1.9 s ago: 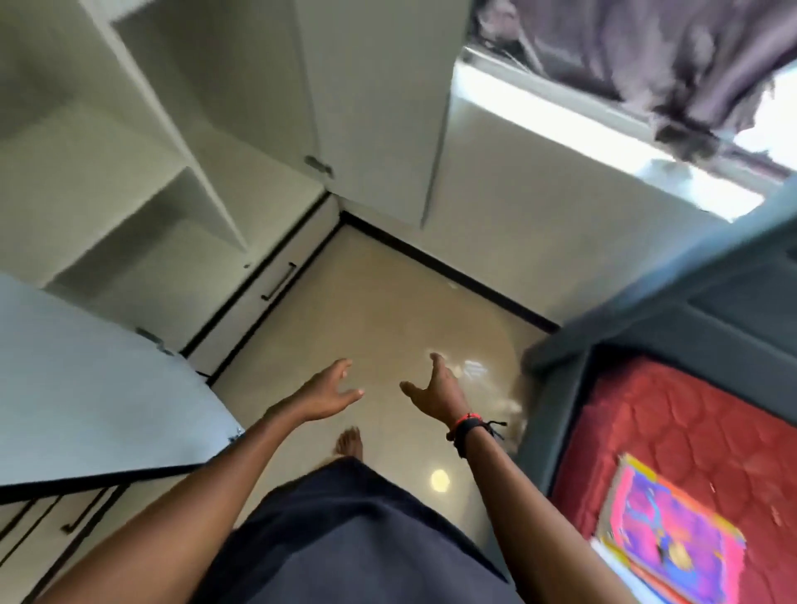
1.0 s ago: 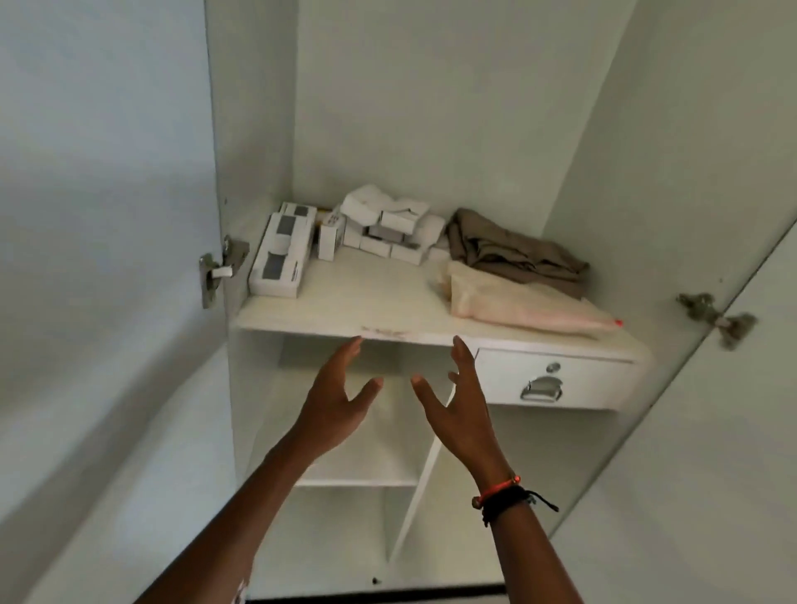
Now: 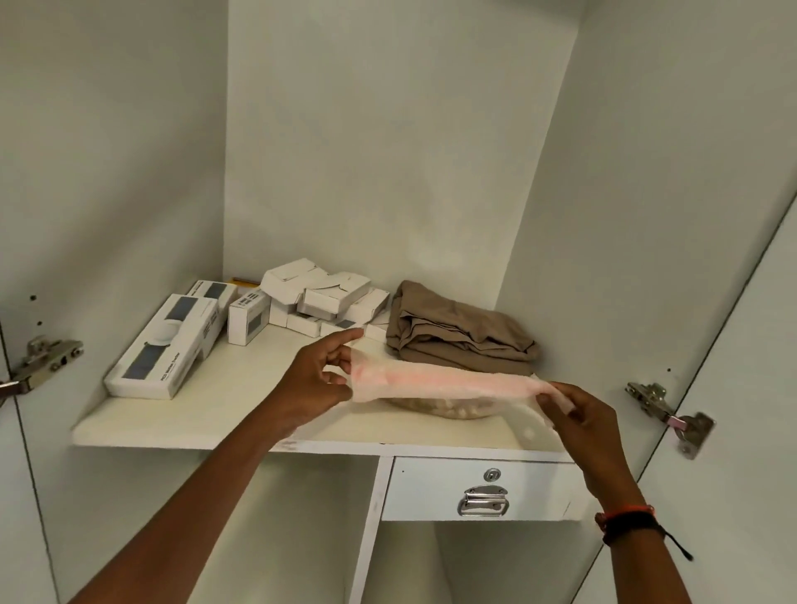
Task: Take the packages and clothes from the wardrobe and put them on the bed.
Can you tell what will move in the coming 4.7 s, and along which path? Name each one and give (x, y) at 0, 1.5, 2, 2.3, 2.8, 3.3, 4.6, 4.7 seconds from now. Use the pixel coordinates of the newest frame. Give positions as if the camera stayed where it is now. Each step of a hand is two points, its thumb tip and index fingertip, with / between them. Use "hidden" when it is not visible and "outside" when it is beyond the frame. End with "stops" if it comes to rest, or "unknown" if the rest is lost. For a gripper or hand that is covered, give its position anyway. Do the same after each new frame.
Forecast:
left hand: (346, 398)/(363, 334) outside unknown

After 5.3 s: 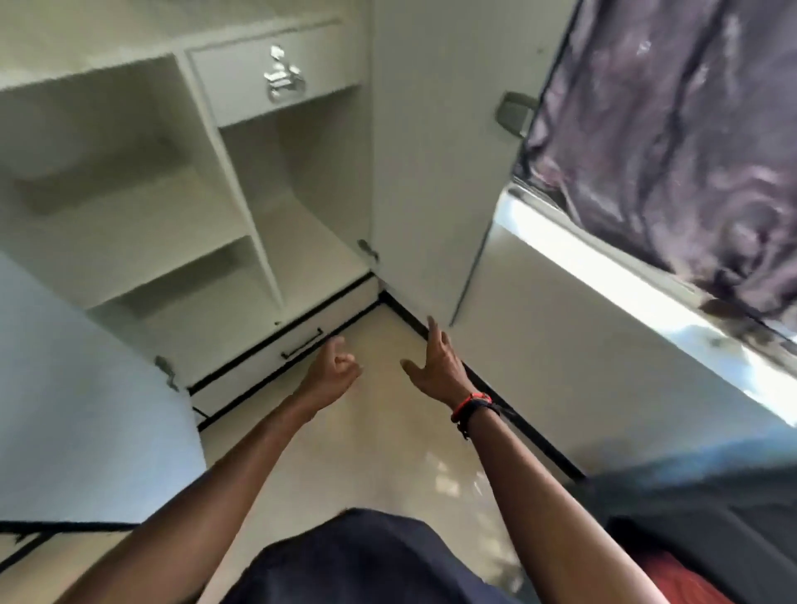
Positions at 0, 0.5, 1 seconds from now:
left hand: (359, 367)/(347, 344) (169, 134)/(146, 114) outside
right hand: (402, 363)/(432, 318) (232, 113)/(267, 56) outside

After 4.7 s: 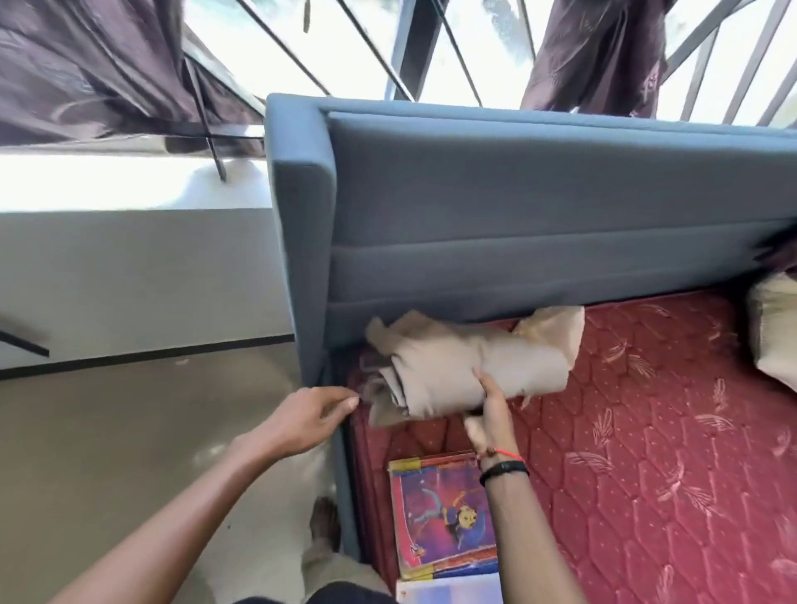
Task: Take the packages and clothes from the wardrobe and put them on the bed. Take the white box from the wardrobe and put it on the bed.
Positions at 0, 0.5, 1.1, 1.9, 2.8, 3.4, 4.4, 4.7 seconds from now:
folded brown trousers: (458, 366) (440, 374) (425, 373) stops
left hand: (356, 397)/(359, 395) (362, 447)/(362, 431) (338, 489)/(330, 453) outside unknown
right hand: (465, 374)/(463, 367) (443, 409)/(442, 409) (376, 459)/(407, 445) outside unknown

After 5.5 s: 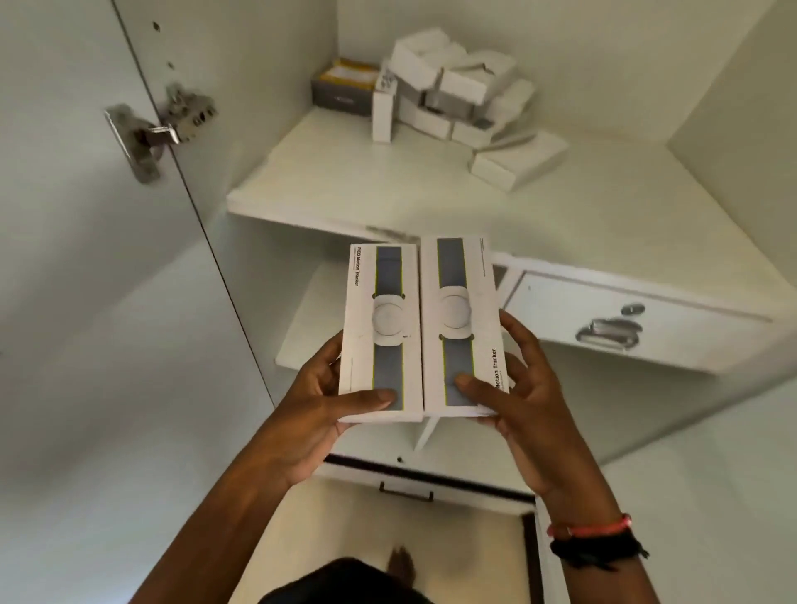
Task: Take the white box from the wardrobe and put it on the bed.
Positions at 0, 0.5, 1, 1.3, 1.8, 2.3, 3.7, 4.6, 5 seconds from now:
long white motion tracker box: (461, 324) outside outside hidden hidden hidden hidden hidden hidden
long white motion tracker box: (382, 330) (369, 577) outside hidden hidden hidden hidden hidden hidden
left hand: (396, 418)/(380, 338) outside/(365, 529) outside unknown
right hand: (459, 390)/(490, 314) outside outside unknown

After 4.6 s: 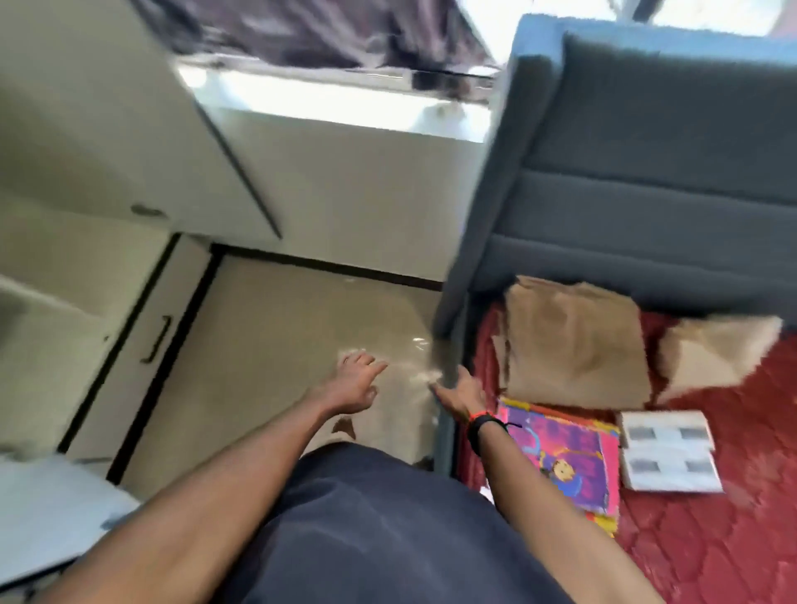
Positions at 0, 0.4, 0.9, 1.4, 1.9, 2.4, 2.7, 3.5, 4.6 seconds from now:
left hand: (377, 384)/(385, 355) (209, 397)/(198, 366) outside outside outside outside outside outside outside
right hand: (430, 382)/(458, 371) (242, 352)/(272, 315) outside outside outside outside outside outside outside

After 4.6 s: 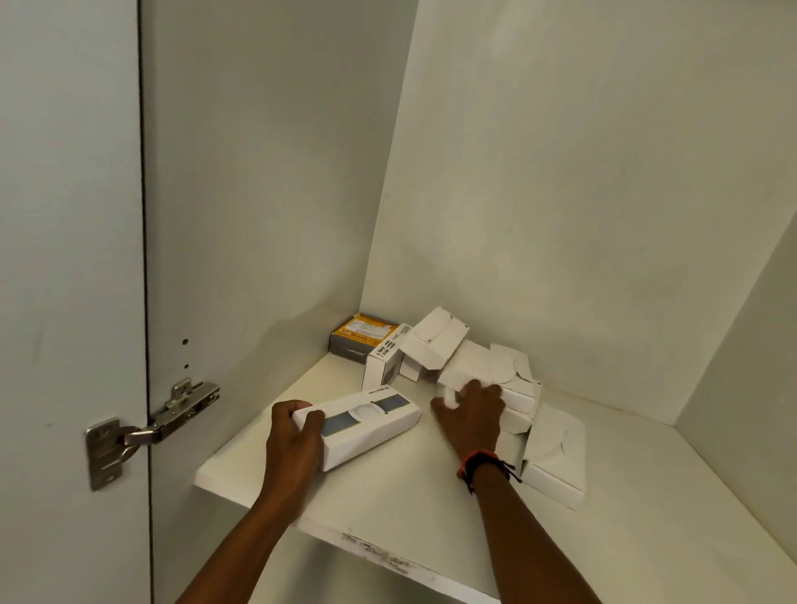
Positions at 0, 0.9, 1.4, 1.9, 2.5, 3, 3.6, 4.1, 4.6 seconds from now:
long white motion tracker box: (359, 423) (325, 557) outside hidden hidden hidden hidden hidden hidden
long white motion tracker box: (464, 374) (431, 585) outside hidden hidden hidden hidden hidden hidden
left hand: (318, 416)/(311, 410) outside/(306, 577) outside unknown
right hand: (436, 394)/(463, 391) outside outside unknown

